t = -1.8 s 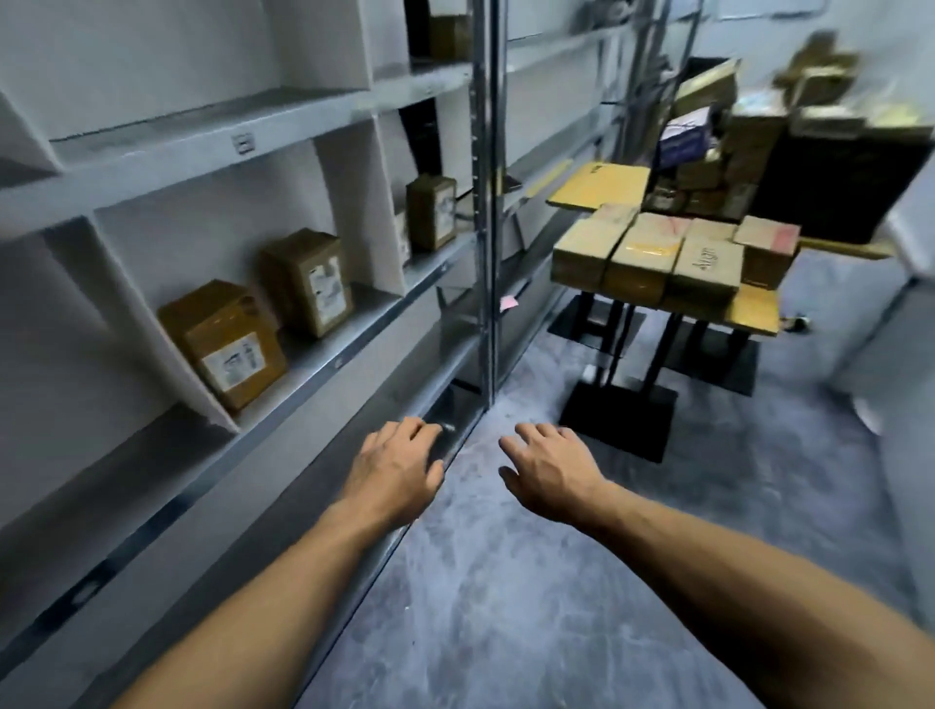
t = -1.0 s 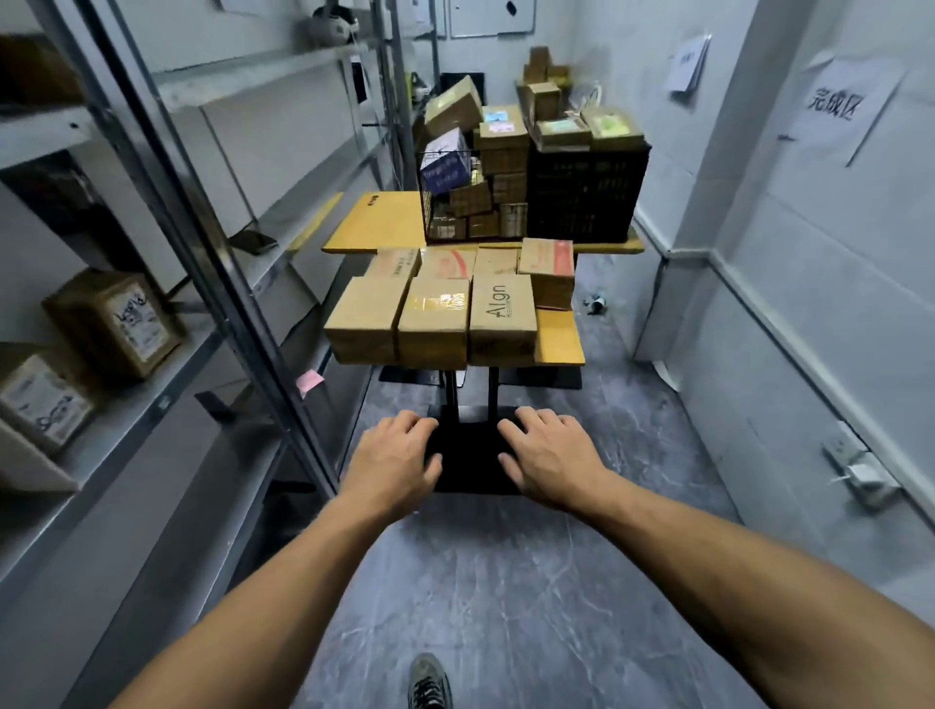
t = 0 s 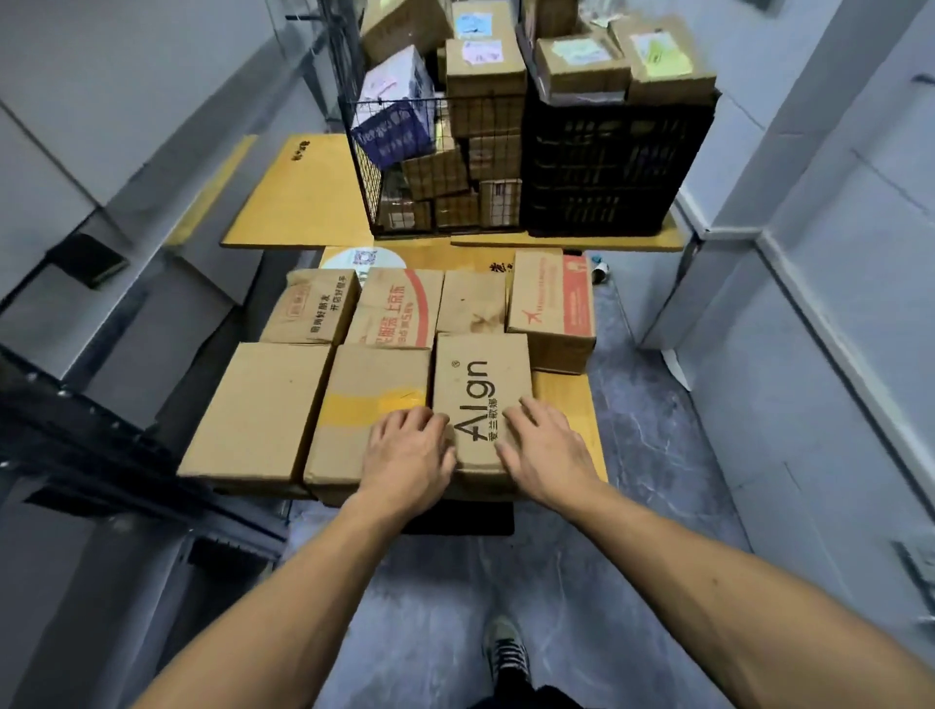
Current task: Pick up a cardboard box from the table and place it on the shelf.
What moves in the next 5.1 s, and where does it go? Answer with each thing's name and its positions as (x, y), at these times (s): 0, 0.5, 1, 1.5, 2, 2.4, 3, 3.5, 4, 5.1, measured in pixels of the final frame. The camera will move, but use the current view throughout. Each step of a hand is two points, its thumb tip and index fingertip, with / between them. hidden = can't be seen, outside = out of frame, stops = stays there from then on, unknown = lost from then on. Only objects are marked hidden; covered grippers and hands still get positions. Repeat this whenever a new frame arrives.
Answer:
cardboard box printed "Algn": (482, 402) (482, 402) (498, 422) (482, 478) (477, 482) (579, 470) (549, 506) outside hidden hidden
left hand: (456, 445)/(447, 416) (470, 453)/(457, 423) (459, 476)/(452, 436) (404, 568)/(397, 504) (457, 598)/(425, 525) (541, 591)/(498, 512) (535, 620)/(469, 538) outside unknown
right hand: (496, 435)/(505, 412) (505, 446)/(520, 418) (519, 474)/(539, 438) (525, 570)/(543, 515) (535, 573)/(533, 506) (613, 544)/(636, 490) (644, 566)/(635, 492) outside/(488, 634) outside unknown

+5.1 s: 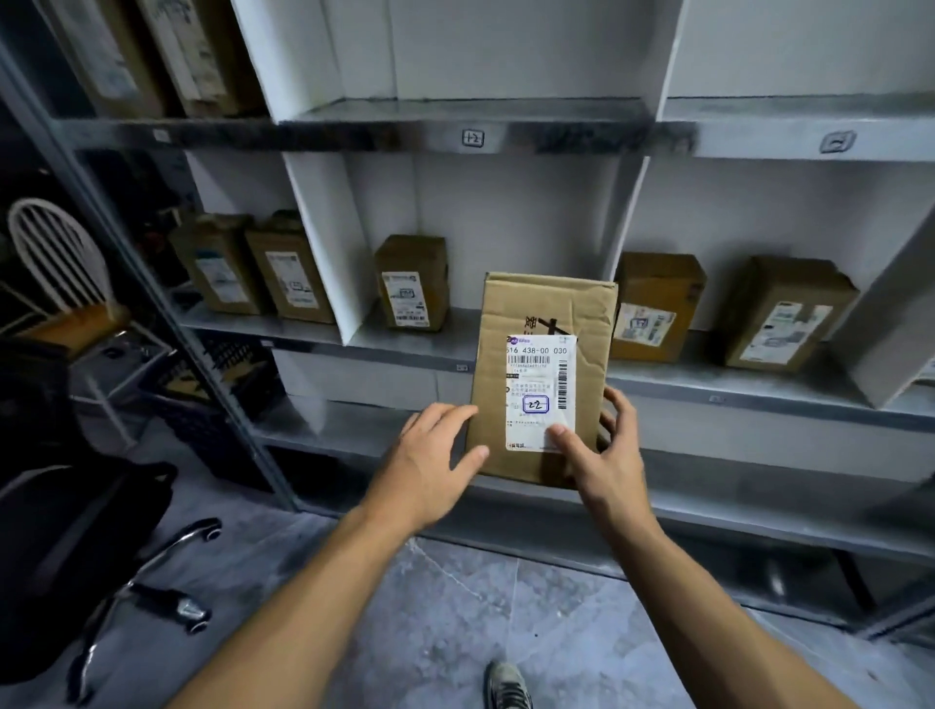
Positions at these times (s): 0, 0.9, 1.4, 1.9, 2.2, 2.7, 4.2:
cardboard box printed "Algn": (542, 377) (527, 268) (520, 268) (520, 267) (513, 272) (513, 272) hidden
left hand: (483, 445)/(472, 401) (485, 351)/(481, 336) (482, 343)/(480, 328) (472, 350)/(468, 337) (474, 353)/(472, 339) (464, 383)/(470, 360) outside
right hand: (552, 423)/(601, 383) (536, 303)/(571, 289) (524, 313)/(554, 293) (525, 310)/(554, 288) (529, 308)/(565, 295) (522, 384)/(540, 371) unknown

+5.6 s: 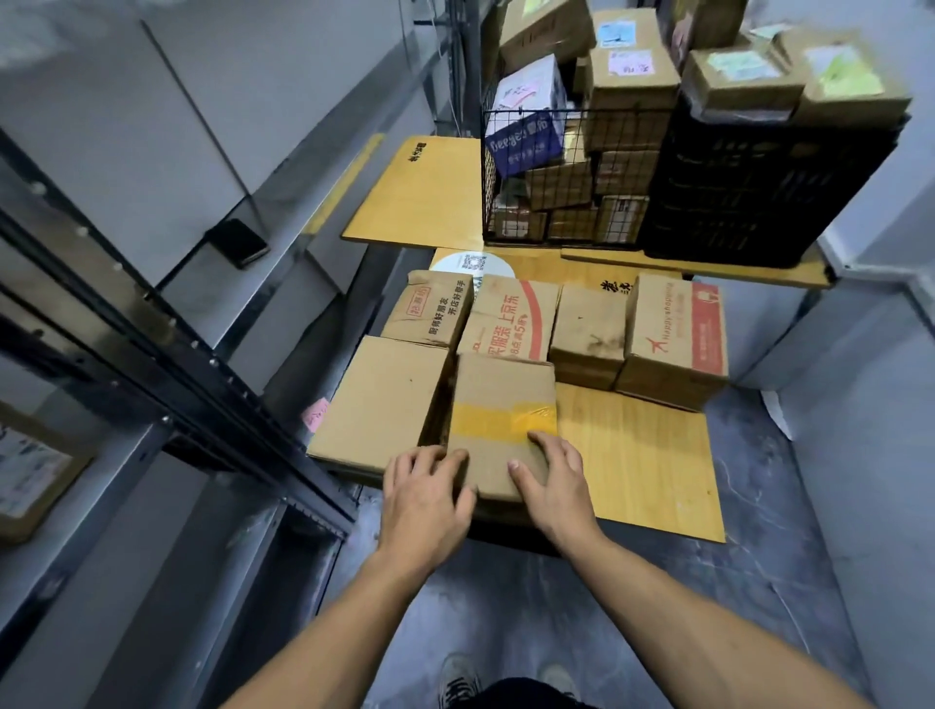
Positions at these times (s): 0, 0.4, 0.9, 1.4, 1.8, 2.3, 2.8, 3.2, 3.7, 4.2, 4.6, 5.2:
cardboard box with yellow tape: (501, 427) (534, 432) (557, 421) (559, 413) (569, 404) (553, 404) (535, 437) (476, 474) (295, 683) hidden hidden hidden
left hand: (474, 478)/(462, 447) (516, 475)/(502, 446) (521, 459)/(500, 430) (570, 482)/(530, 428) (536, 469)/(503, 426) (546, 487)/(497, 428) (533, 522)/(484, 459) (480, 581)/(422, 521) outside unknown
right hand: (513, 463)/(529, 433) (560, 452)/(576, 420) (617, 457)/(618, 421) (602, 454)/(614, 400) (626, 441)/(640, 401) (639, 435)/(652, 391) (604, 479)/(603, 421) (530, 513)/(543, 435) (382, 689)/(397, 603) outside unknown

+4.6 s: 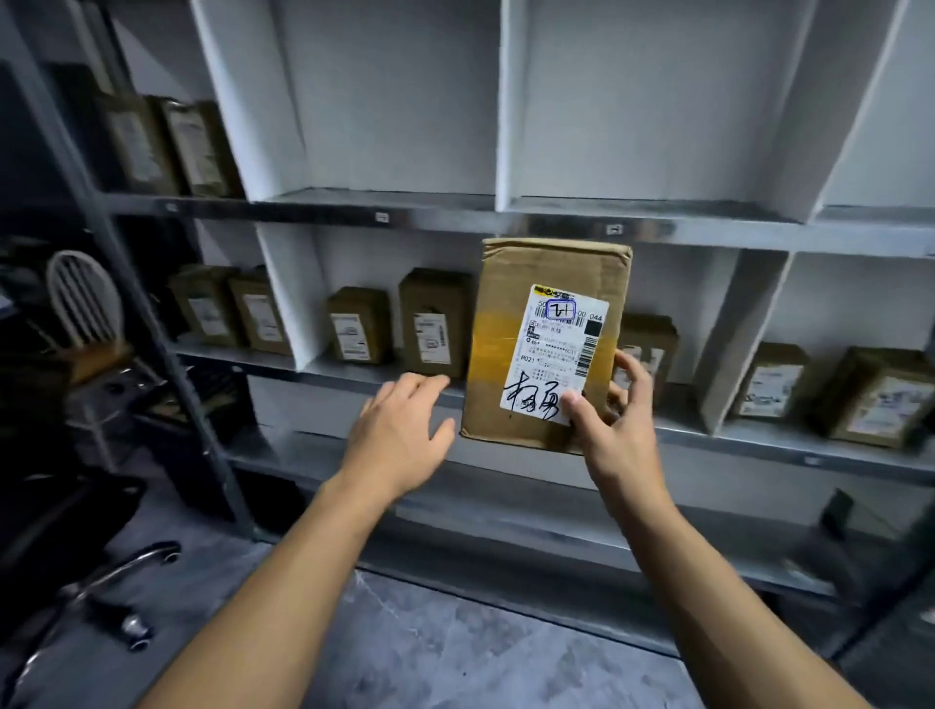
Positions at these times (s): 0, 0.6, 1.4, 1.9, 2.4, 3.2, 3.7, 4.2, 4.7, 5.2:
cardboard box with yellow tape: (545, 345) (393, 178) (310, 122) (304, 132) (301, 132) hidden hidden hidden hidden hidden
left hand: (451, 411)/(443, 367) (323, 296)/(318, 263) (272, 194)/(272, 168) (271, 194)/(277, 172) (281, 207)/(286, 185) (544, 350)/(566, 324) (823, 555)/(875, 530) outside outside outside
right hand: (567, 389)/(610, 347) (416, 221)/(449, 188) (335, 148)/(365, 120) (329, 162)/(353, 133) (330, 169)/(344, 149) (600, 395)/(634, 387) outside outside outside outside

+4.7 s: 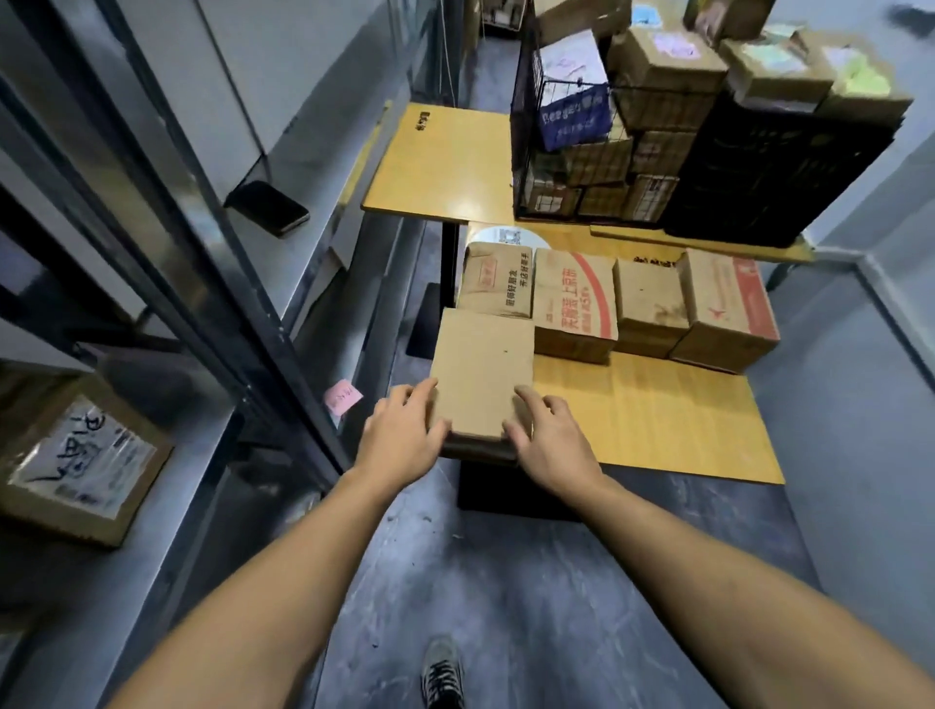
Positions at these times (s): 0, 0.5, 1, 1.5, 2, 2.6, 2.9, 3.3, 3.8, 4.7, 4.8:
plain cardboard box with label marked 7786: (482, 377) (494, 394) (619, 388) (637, 387) (665, 405) (622, 411) (589, 454) (520, 512) outside hidden hidden
left hand: (446, 416)/(429, 381) (468, 434)/(459, 397) (600, 440)/(583, 385) (652, 470)/(604, 407) (685, 504)/(657, 434) (646, 510)/(594, 437) (617, 560)/(572, 487) (550, 671)/(494, 596) outside unknown
right hand: (508, 419)/(518, 386) (518, 420)/(531, 395) (654, 437)/(677, 393) (712, 459)/(711, 416) (719, 467)/(744, 417) (734, 480)/(733, 440) (721, 491)/(715, 459) (620, 606)/(627, 514) outside unknown

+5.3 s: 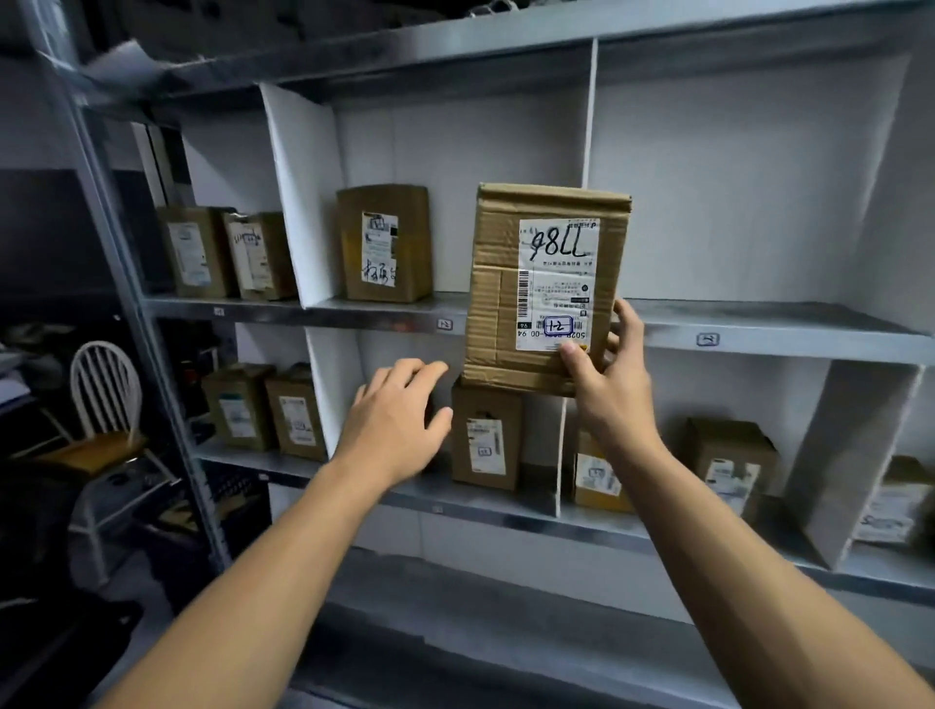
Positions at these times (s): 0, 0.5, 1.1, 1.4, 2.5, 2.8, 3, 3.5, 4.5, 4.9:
plain cardboard box with label marked 7786: (546, 289) (479, 231) (492, 245) (490, 244) hidden hidden hidden hidden hidden hidden
left hand: (447, 405)/(441, 360) (408, 328)/(409, 296) (421, 320)/(423, 294) (422, 329)/(425, 301) outside outside outside unknown
right hand: (564, 341)/(606, 292) (493, 262)/(522, 227) (503, 271)/(529, 243) (503, 268)/(539, 243) outside outside unknown

